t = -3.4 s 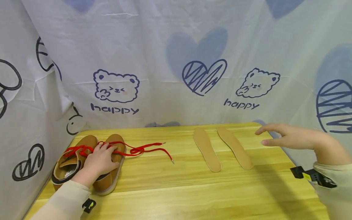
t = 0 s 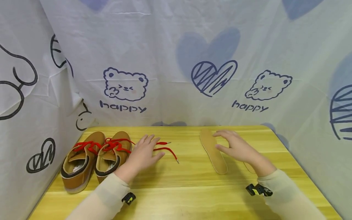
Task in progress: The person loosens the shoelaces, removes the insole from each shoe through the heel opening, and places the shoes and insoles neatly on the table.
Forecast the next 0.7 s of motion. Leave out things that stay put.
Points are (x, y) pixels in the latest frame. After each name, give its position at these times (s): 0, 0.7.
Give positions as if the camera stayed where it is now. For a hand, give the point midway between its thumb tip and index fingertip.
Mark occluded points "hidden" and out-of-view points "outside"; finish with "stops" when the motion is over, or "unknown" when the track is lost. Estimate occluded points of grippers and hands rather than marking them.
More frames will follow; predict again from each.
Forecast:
left hand: (162, 143) (170, 140)

